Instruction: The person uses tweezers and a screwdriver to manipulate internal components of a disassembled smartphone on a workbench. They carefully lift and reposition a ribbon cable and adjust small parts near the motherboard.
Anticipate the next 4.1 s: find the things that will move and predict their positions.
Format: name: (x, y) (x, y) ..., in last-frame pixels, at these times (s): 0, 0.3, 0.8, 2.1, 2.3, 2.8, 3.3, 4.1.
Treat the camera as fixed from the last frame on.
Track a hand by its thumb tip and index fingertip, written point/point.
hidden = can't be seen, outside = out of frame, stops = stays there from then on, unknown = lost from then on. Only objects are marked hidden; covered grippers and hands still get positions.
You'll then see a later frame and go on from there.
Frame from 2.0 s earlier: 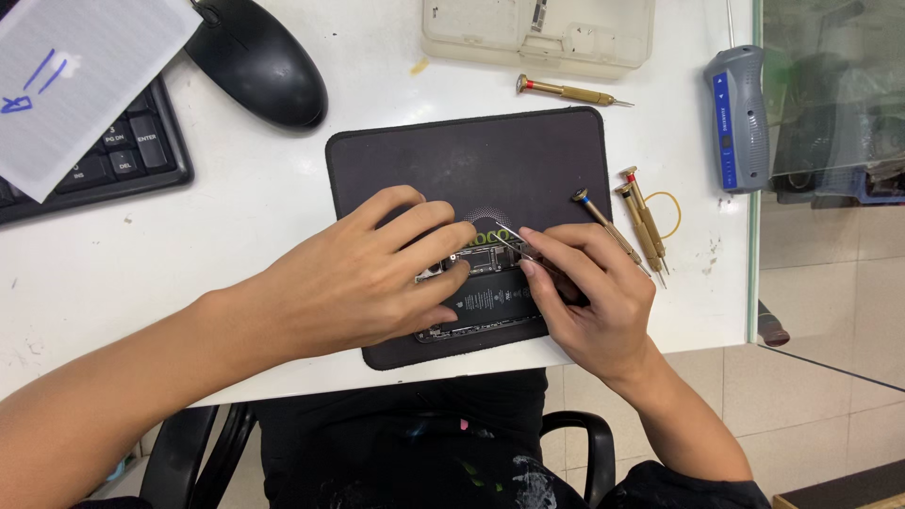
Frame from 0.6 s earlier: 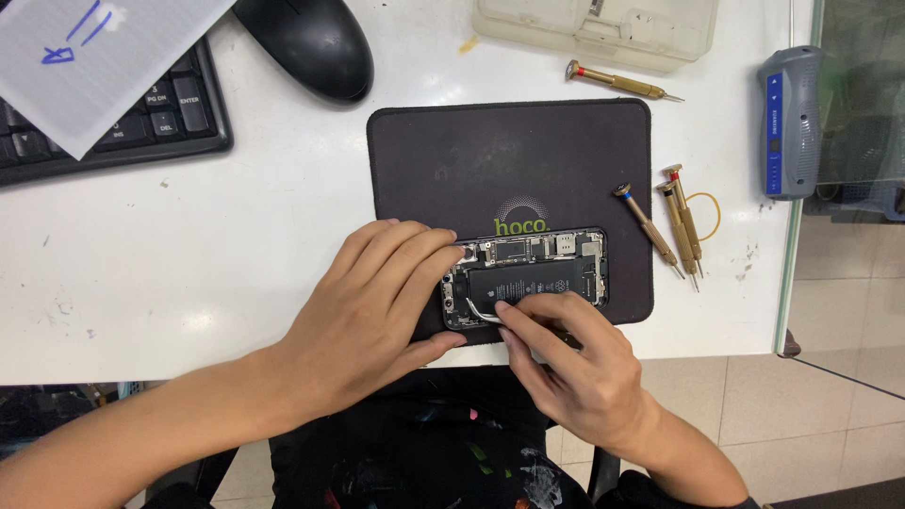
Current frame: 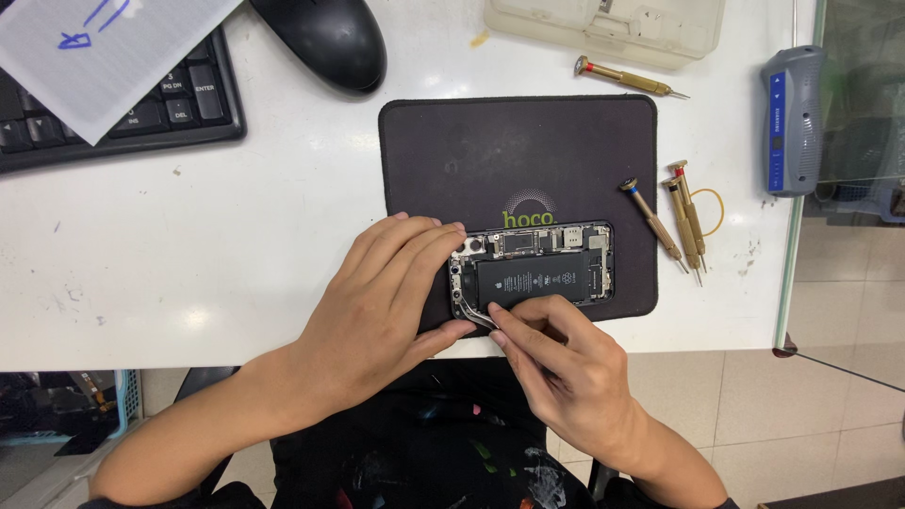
right hand: (497, 334)/(489, 308) (497, 334)/(490, 309) (497, 337)/(489, 307) (496, 337)/(491, 309) (493, 337)/(488, 309) (491, 341)/(491, 314) (497, 339)/(494, 315) (466, 315)/(477, 296)

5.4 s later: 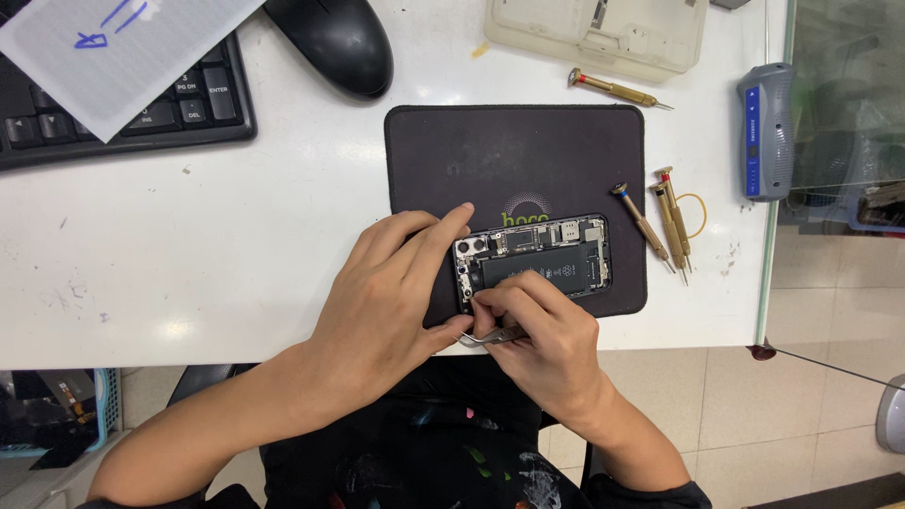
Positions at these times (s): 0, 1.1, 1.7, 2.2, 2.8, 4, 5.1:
curved metal tweezers: (496, 335) (526, 264) (528, 252) (533, 243) (535, 242) (535, 350) outside
opened smartphone: (532, 264) (533, 271) (532, 267) (535, 266) (534, 267) (524, 287) (525, 333)
front camera module with ribbon cables: (464, 283) (466, 282) (466, 282) (466, 282) (473, 278) (503, 296) hidden
left hand: (467, 335)/(462, 212) (467, 332)/(454, 203) (468, 329)/(453, 200) (469, 330)/(455, 204) (486, 308)/(467, 212) (466, 333)/(426, 227) (362, 332)/(339, 287)
right hand: (472, 306)/(478, 295) (500, 272)/(505, 232) (500, 252)/(506, 250) (501, 246)/(510, 242) (510, 241)/(512, 231) (516, 301)/(513, 285) outside

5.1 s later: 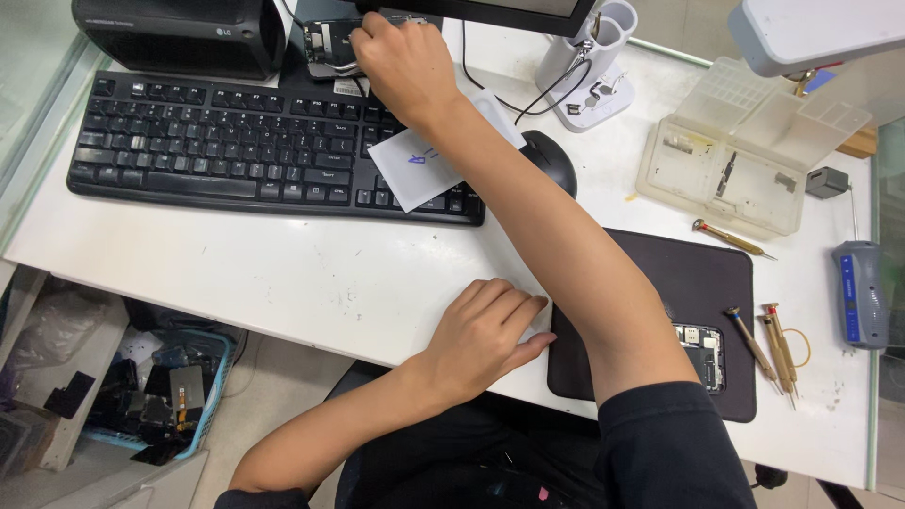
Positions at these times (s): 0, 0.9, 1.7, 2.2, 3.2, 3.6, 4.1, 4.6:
curved metal tweezers: (348, 68) (486, 156) (645, 356) (640, 362) (645, 368) (647, 365) (668, 365) (643, 362)
opened smartphone: (684, 356) (684, 356) (679, 335) (671, 330) stops
left hand: (544, 344)/(540, 305) (569, 352)/(571, 302) (613, 390)/(612, 303) (611, 391)/(615, 308) stops
right hand: (377, 48)/(373, 48) (507, 157)/(500, 136) (631, 343)/(637, 328) (643, 342)/(635, 323) (646, 342)/(638, 322) (640, 343)/(638, 325) (651, 337)/(656, 324) (626, 344)/(632, 331)

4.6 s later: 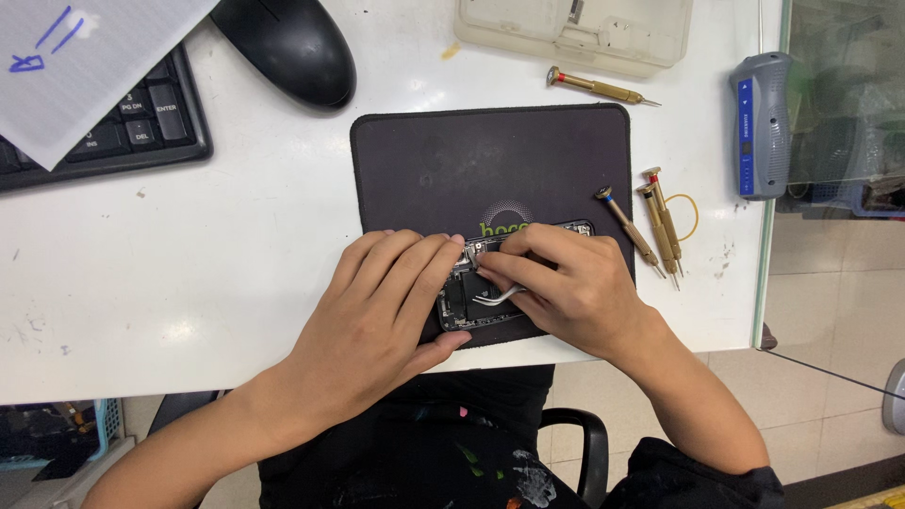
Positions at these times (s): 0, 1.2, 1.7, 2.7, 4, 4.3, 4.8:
curved metal tweezers: (506, 296) (533, 240) (514, 266) (714, 64) (508, 271) (496, 281) (497, 280)
small metal bracket: hidden (476, 251) (476, 251) (655, 34) (613, 29) stops
left hand: (471, 345)/(456, 245) (461, 344)/(469, 267) (463, 343)/(469, 267) (452, 342)/(448, 255) (455, 343)/(445, 243) stops
right hand: (486, 274)/(488, 257) (536, 261)/(525, 226) (520, 278)/(513, 259) (715, 62)/(706, 56) (518, 285)/(508, 254) (507, 300)/(501, 269) (505, 297)/(500, 270)

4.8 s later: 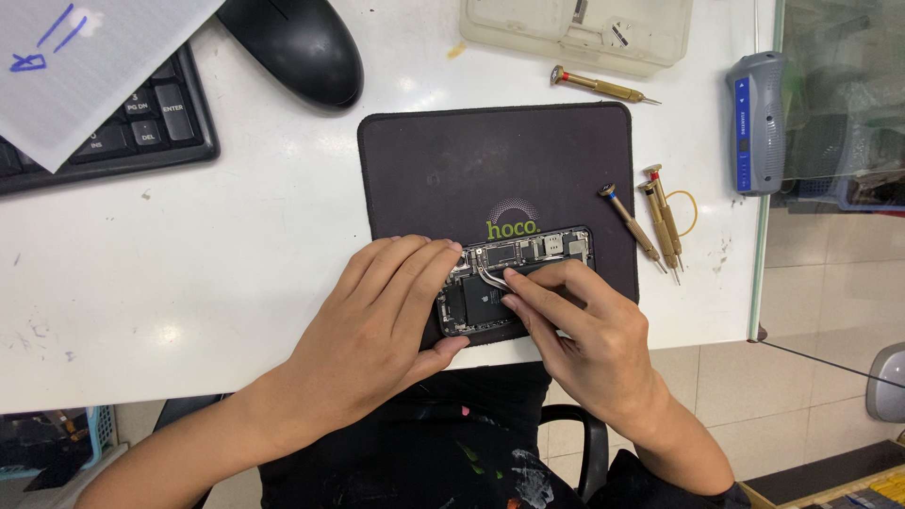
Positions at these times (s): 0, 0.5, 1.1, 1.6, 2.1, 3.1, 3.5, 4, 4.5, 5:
right hand: (510, 301)/(506, 275) (515, 305)/(507, 281) (521, 296)/(508, 277) (520, 295)/(506, 278) (515, 304)/(505, 281) (513, 285)/(505, 261) (513, 279)/(503, 261) (519, 288)/(500, 256) (503, 288)/(497, 260) (518, 289)/(498, 263)

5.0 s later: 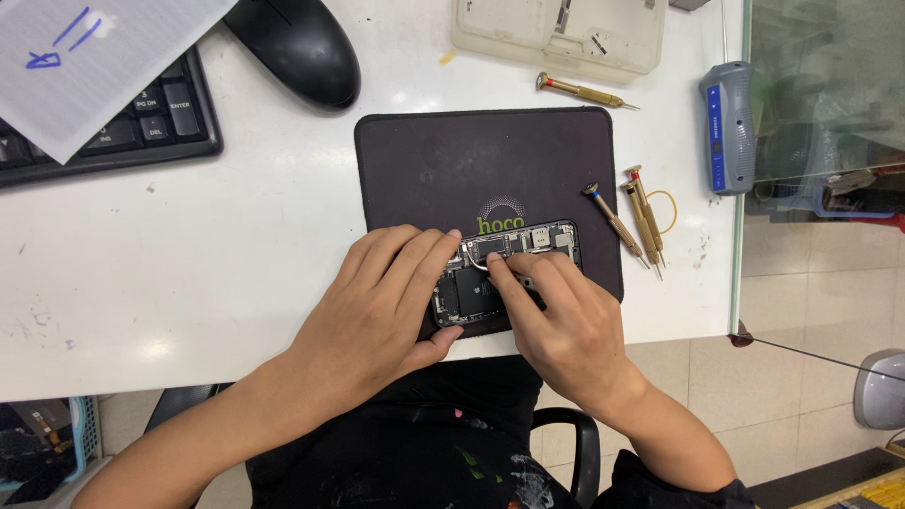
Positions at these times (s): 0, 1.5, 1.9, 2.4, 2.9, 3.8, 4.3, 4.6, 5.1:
curved metal tweezers: (506, 274) (511, 272) (509, 275) (498, 269) (508, 274) (488, 260) (495, 274) stops
right hand: (513, 278)/(494, 252) (508, 277)/(493, 249) (496, 276)/(494, 252) (498, 276)/(492, 250) (500, 273)/(494, 251) (489, 270)/(486, 245) (501, 287)/(494, 265) (504, 278)/(495, 259) (499, 276)/(490, 259)

